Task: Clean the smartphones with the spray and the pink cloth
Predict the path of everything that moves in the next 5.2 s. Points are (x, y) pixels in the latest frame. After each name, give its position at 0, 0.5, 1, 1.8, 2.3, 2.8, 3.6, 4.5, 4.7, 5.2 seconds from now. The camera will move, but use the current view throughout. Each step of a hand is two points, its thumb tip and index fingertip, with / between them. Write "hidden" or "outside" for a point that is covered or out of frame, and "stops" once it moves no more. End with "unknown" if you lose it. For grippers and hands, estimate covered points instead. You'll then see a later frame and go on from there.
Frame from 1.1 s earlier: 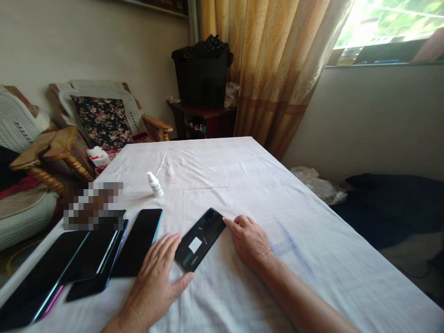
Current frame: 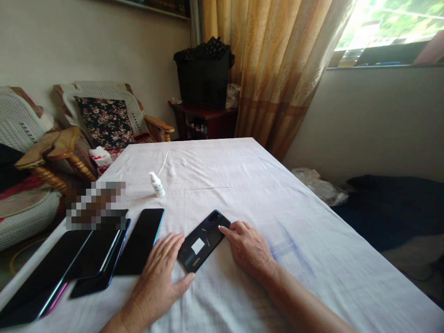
dark smartphone with white sticker: (204, 240) (204, 241) (205, 236) (205, 236) (206, 227) stops
cotton swab: (221, 228) (219, 229) (228, 220) (229, 222) (231, 233) hidden hidden hidden hidden hidden
left hand: (186, 269)/(185, 237) (185, 268)/(187, 236) (184, 261)/(186, 231) (187, 258)/(186, 231) (181, 235)/(187, 219) (181, 234)/(188, 218) (190, 226)/(188, 214) stops
right hand: (232, 236)/(219, 227) (229, 238)/(217, 228) (239, 229)/(227, 220) (241, 232)/(228, 223) (243, 242)/(228, 233) (241, 223)/(229, 216) (241, 229)/(228, 222) (241, 234)/(225, 229) (237, 231)/(222, 227) (230, 233)/(216, 230)

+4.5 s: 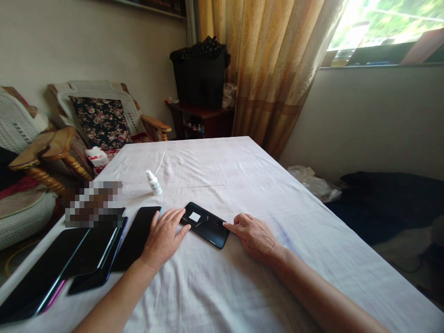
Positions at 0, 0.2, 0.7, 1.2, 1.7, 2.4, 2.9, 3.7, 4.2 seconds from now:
dark smartphone with white sticker: (205, 225) (205, 225) (205, 225) (205, 225) (206, 225) (207, 225) (207, 229) (206, 234) (196, 231)
left hand: (187, 223)/(187, 211) (187, 223)/(187, 211) (187, 223)/(187, 211) (187, 224)/(187, 211) (187, 224)/(187, 211) (188, 225)/(187, 212) (192, 231)/(188, 215) (190, 245)/(190, 215) (184, 248)/(175, 223)
right hand: (237, 230)/(222, 225) (233, 227)/(218, 224) (226, 229)/(213, 227) (238, 235)/(222, 231) (232, 226)/(217, 223) (238, 232)/(221, 227) (243, 226)/(230, 221) stops

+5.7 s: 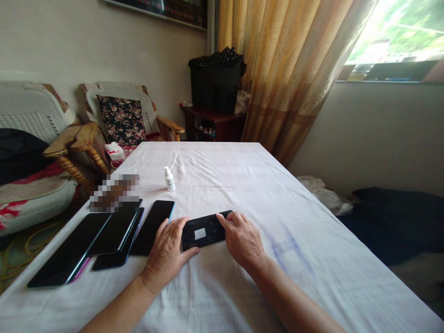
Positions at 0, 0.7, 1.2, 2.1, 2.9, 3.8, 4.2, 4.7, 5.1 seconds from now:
dark smartphone with white sticker: (207, 230) (206, 231) (206, 231) (206, 232) (209, 233) (203, 214) (201, 216) (209, 230) (210, 231)
cotton swab: hidden (217, 222) (213, 224) (212, 220) (233, 231) (241, 218) (239, 221) stops
left hand: (194, 243)/(190, 220) (196, 246)/(190, 220) (197, 246)/(191, 221) (198, 247)/(191, 221) (200, 249)/(192, 223) (184, 214)/(185, 216) (183, 216)/(186, 212) (215, 259)/(207, 227) (209, 249)/(206, 233)
right hand: (229, 226)/(217, 214) (228, 233)/(215, 222) (224, 234)/(211, 224) (222, 230)/(210, 220) (242, 232)/(233, 232) (245, 222)/(241, 221) (245, 224)/(241, 221) (243, 224)/(239, 224) (242, 224)/(238, 225)

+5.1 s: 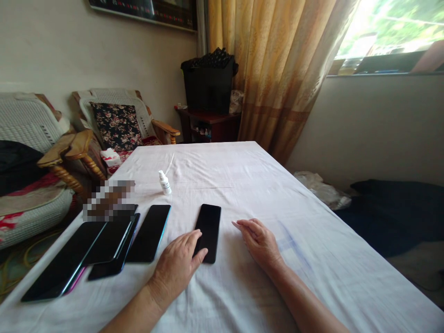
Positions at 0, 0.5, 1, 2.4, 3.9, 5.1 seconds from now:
dark smartphone with white sticker: (207, 233) (205, 229) (190, 219) (208, 238) stops
cotton swab: (234, 223) (234, 224) (234, 224) (224, 223) (213, 231) hidden
left hand: (206, 251)/(203, 235) (210, 255)/(205, 233) (172, 231)/(178, 217) (199, 266)/(195, 236) (199, 268)/(195, 236) (188, 257)/(191, 239)
right hand: (238, 225)/(235, 226) (238, 225)/(235, 226) (237, 225)/(234, 227) (232, 228)/(223, 224) (223, 235)/(211, 230) (211, 229)/(202, 228)

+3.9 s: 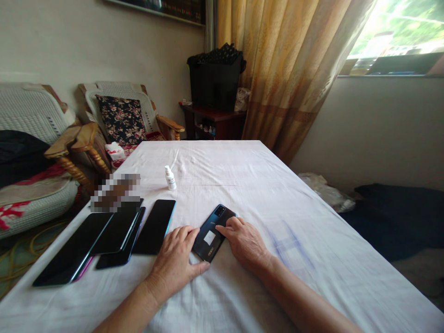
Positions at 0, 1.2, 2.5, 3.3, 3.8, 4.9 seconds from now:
left hand: (203, 263)/(200, 231) (192, 251)/(196, 234) (195, 251)/(199, 237) (199, 253)/(205, 235) (205, 255)/(210, 238) (205, 215)/(224, 214)
right hand: (227, 232)/(215, 226) (216, 225)/(206, 224) (228, 227)/(216, 222) (236, 238)/(221, 232) (238, 248)/(222, 242) (243, 252)/(225, 244)

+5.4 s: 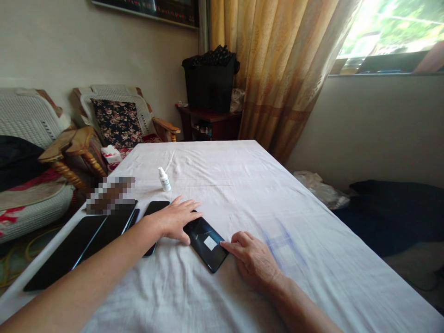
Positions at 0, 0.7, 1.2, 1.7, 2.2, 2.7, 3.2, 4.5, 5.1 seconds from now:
left hand: (186, 240)/(203, 217) (188, 247)/(197, 221) (189, 253)/(196, 222) (190, 253)/(194, 227) (194, 253)/(192, 229) (194, 252)/(192, 231) (195, 253)/(192, 233) (203, 255)/(195, 236) (200, 256)/(195, 233)
right hand: (236, 251)/(219, 244) (235, 251)/(219, 243) (234, 246)/(218, 240) (241, 243)/(227, 234) (241, 248)/(227, 234) (238, 262)/(225, 251) (216, 260)/(210, 255) (244, 247)/(228, 235) (234, 227)/(223, 221)

